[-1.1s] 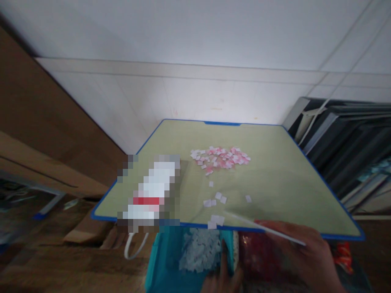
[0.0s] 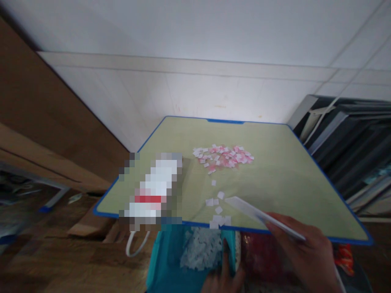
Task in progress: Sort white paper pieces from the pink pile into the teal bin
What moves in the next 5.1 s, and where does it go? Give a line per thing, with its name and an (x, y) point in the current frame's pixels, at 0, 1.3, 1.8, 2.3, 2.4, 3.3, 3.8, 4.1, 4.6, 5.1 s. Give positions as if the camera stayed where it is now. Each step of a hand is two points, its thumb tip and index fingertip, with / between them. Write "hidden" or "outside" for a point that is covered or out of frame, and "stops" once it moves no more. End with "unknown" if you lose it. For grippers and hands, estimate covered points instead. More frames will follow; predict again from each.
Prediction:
white plastic scraper: (264, 217) (263, 208) (260, 209) (259, 229) (254, 239) (253, 220) (268, 216) (272, 220) (265, 232) (248, 226)
small bunch of white paper pieces: (218, 210) (218, 210) (217, 212) (214, 214) (211, 215) (214, 215) (218, 215) (219, 215) (216, 220) (209, 220)
left hand: (237, 278)/(243, 261) (238, 280)/(243, 262) (241, 288)/(244, 263) (240, 286)/(244, 263) (240, 285)/(244, 262) (243, 289)/(244, 265) outside/(246, 264) outside/(244, 266) outside/(243, 261) outside/(244, 259)
right hand: (271, 222)/(260, 216) (269, 212)/(260, 207) (266, 214)/(257, 211) (265, 239)/(250, 232) (263, 244)/(246, 238) (257, 226)/(246, 221) (274, 222)/(266, 218) (278, 227)/(269, 221) (272, 241)/(258, 233) (255, 233)/(242, 228)

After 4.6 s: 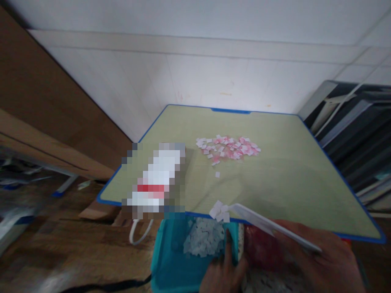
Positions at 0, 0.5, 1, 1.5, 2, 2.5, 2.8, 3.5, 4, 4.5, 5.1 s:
white plastic scraper: (272, 227) (255, 220) (254, 211) (273, 199) (307, 163) (279, 178) (283, 189) (302, 222) (307, 231) (309, 237) (268, 217)
small bunch of white paper pieces: (220, 212) (212, 211) (209, 216) stops
left hand: (241, 287)/(245, 251) (240, 286)/(246, 248) (242, 289)/(247, 250) (232, 274)/(244, 251) (225, 270)/(243, 249) (229, 276)/(242, 247) (230, 282)/(242, 247) outside/(242, 247) stops
right hand: (279, 237)/(264, 227) (261, 228)/(248, 222) (258, 218)/(247, 212) (280, 202)/(277, 195) (315, 166)/(311, 163) (287, 183)/(275, 181) (296, 192)/(281, 189) (320, 231)/(307, 226) (323, 243)/(306, 230) (327, 251)/(310, 241) (278, 224)/(266, 218)

